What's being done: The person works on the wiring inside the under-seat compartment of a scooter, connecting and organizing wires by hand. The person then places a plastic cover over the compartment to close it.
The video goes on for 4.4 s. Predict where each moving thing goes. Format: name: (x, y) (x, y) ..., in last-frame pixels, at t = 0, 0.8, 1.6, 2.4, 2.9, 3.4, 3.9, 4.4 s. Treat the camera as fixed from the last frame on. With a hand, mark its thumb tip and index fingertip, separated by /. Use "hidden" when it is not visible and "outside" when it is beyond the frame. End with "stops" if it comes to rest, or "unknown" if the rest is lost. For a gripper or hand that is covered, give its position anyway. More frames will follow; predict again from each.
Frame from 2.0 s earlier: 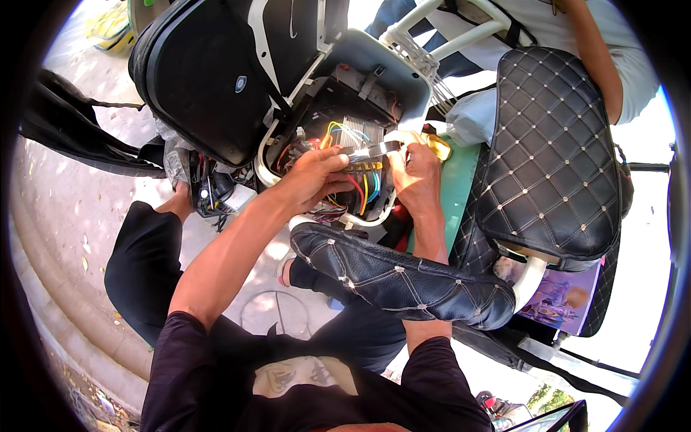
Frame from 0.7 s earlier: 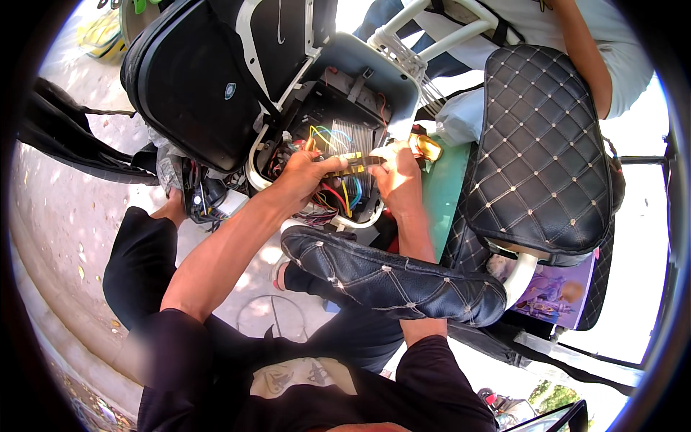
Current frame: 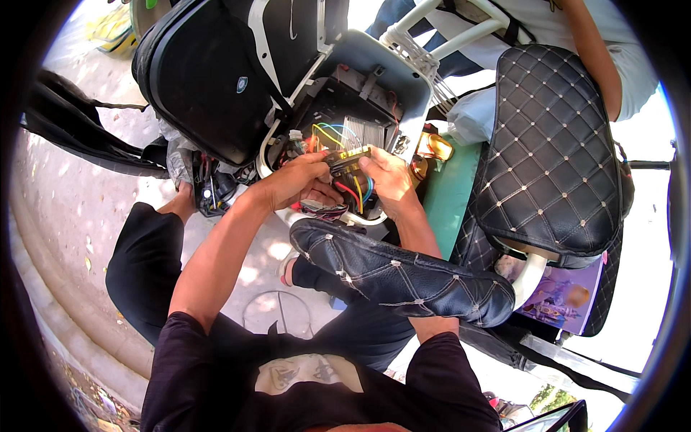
black electrical tape roll: hidden hidden (309, 167) (356, 134) (373, 146) (385, 145) (396, 151) (388, 151)
left hand: (327, 174)/(343, 165) (345, 184)/(340, 177) (303, 183)/(313, 175) (357, 157)/(342, 148) (338, 152)/(336, 166) (343, 150)/(353, 158) (354, 150)/(357, 159) (354, 148)/(354, 152)
right hand: (360, 160)/(361, 149) (366, 160)/(367, 151) (369, 156)/(367, 159) (366, 157)/(372, 128) (374, 152)/(373, 141) (392, 148)/(391, 140) (400, 152)/(403, 144) (388, 155)/(390, 144)

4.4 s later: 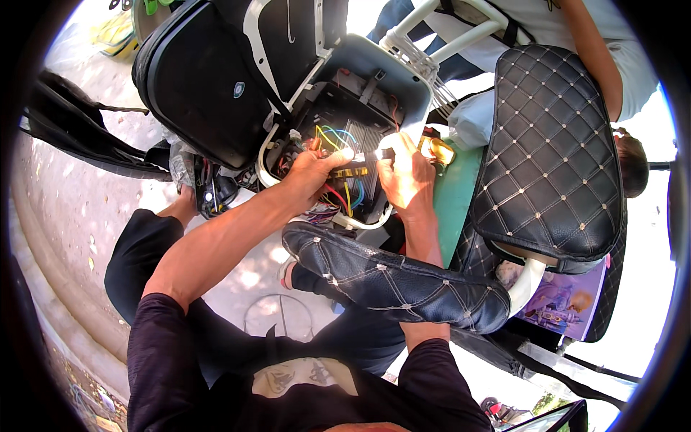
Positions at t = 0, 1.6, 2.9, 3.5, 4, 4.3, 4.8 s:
black electrical tape roll: (384, 154) hidden hidden (303, 170) (330, 164) (353, 154) (358, 152)
left hand: (351, 152)/(351, 156) (339, 152)/(349, 156) (338, 188)/(335, 188) (311, 189)/(314, 184) (328, 176)/(323, 165) (340, 162)/(333, 159) (335, 151)/(350, 158)
right hand: (384, 159)/(386, 148) (357, 157)/(362, 154) (360, 158)/(355, 162) (363, 157)/(357, 160) (357, 159)/(360, 151) (355, 168)/(353, 145) (366, 161)/(362, 146)

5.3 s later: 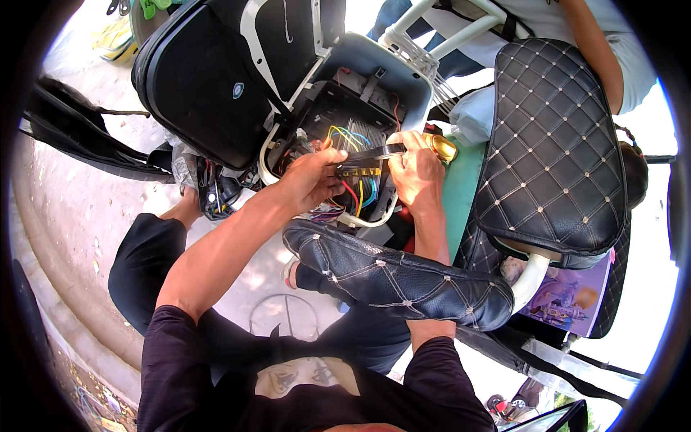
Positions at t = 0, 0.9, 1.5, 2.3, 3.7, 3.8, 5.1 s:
black electrical tape roll: (391, 149) (389, 150) hidden hidden hidden hidden (362, 162)
terminal block with colored wires: (358, 166) (353, 167) (349, 161) (348, 163) (349, 167) (349, 166) (343, 164)
left hand: (345, 150)/(350, 157) (352, 154)/(350, 157) (343, 151)/(348, 159) (346, 188)/(354, 169) (341, 187)/(344, 185) (339, 187)/(342, 185) (327, 165)/(327, 166)
right hand: (396, 157)/(394, 145) (379, 157)/(385, 146) (363, 158)/(364, 144) (362, 159)/(365, 147) (367, 159)/(368, 151) (367, 159)/(368, 151) (365, 170)/(362, 153)

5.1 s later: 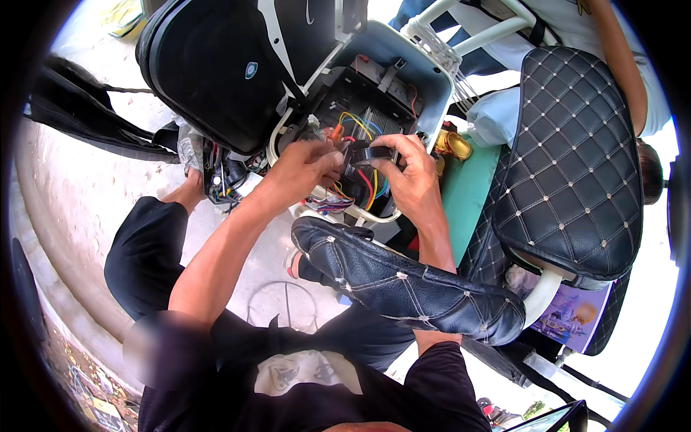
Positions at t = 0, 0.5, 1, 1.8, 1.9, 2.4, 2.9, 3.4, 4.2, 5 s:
black electrical tape roll: (377, 154) (394, 156) (405, 159) hidden hidden hidden hidden hidden hidden hidden
left hand: (340, 155)/(339, 156) (357, 142)/(365, 155) (370, 159)/(370, 160) (367, 161)/(364, 155) (367, 158)/(364, 153) (351, 147)/(357, 152) (341, 179)/(356, 154) (351, 179)/(358, 163) (359, 179)/(366, 156) (362, 179)/(360, 173)
right hand: (380, 163)/(378, 145) (400, 162)/(398, 146) (415, 167)/(410, 152) (380, 164)/(377, 161) (379, 158)/(373, 161) (374, 156)/(373, 158) (377, 155)/(379, 148) (376, 157)/(375, 150) (370, 164)/(377, 149) (371, 166)/(379, 149)

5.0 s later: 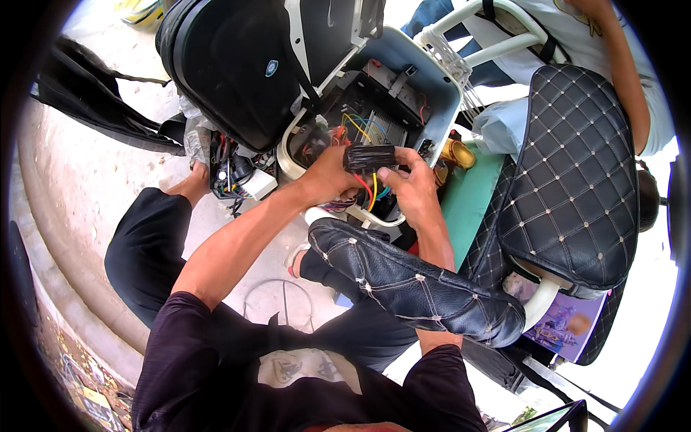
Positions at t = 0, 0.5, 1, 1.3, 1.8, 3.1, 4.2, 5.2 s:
black electrical tape roll: hidden hidden (342, 173) (339, 163) (388, 151) (414, 162) hidden hidden
left hand: (371, 183)/(369, 177) (367, 182)/(368, 170) (347, 184)/(343, 170) (340, 177)/(334, 161) (381, 153)/(379, 144) (364, 167)/(368, 160) (380, 169)/(374, 152) (369, 168)/(376, 167)
right hand: (381, 171)/(388, 154) (381, 169)/(387, 154) (383, 169)/(388, 153) (385, 167)/(391, 151) (380, 163)/(379, 140) (399, 162)/(408, 161) (393, 163)/(398, 156) (422, 131)/(430, 137)

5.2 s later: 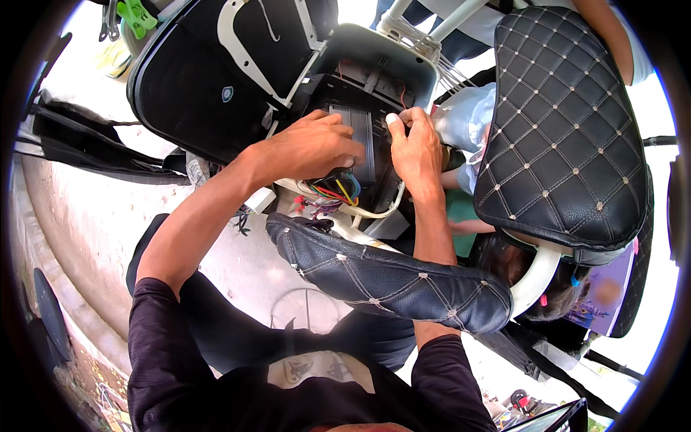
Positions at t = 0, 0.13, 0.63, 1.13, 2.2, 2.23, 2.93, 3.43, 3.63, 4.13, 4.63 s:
black electrical tape roll: hidden hidden (321, 130) (253, 189) hidden hidden hidden hidden hidden hidden hidden
terminal block with colored wires: (340, 163) (345, 160) (319, 172) (344, 157) (375, 147) (374, 146) (362, 149) (368, 137) (356, 135) (361, 143) (344, 145)
left hand: (346, 164)/(354, 161) (356, 159)/(353, 154) (308, 139)/(309, 113) (245, 191)/(243, 179) (315, 175)/(306, 165) (315, 173)/(305, 164) (314, 182)/(307, 171) (296, 201)/(288, 196) (318, 206)/(312, 211) (360, 204)/(361, 201) (354, 199)/(355, 196)
right hand: (393, 117)/(406, 122) (385, 114)/(397, 122) (381, 107)/(354, 106) (355, 145)/(356, 146) (384, 133)/(374, 136) (384, 133)/(374, 136) (374, 132)/(369, 132) (383, 119)/(373, 127) (371, 114)/(365, 121) (368, 138)/(369, 130) (354, 144)/(348, 126)

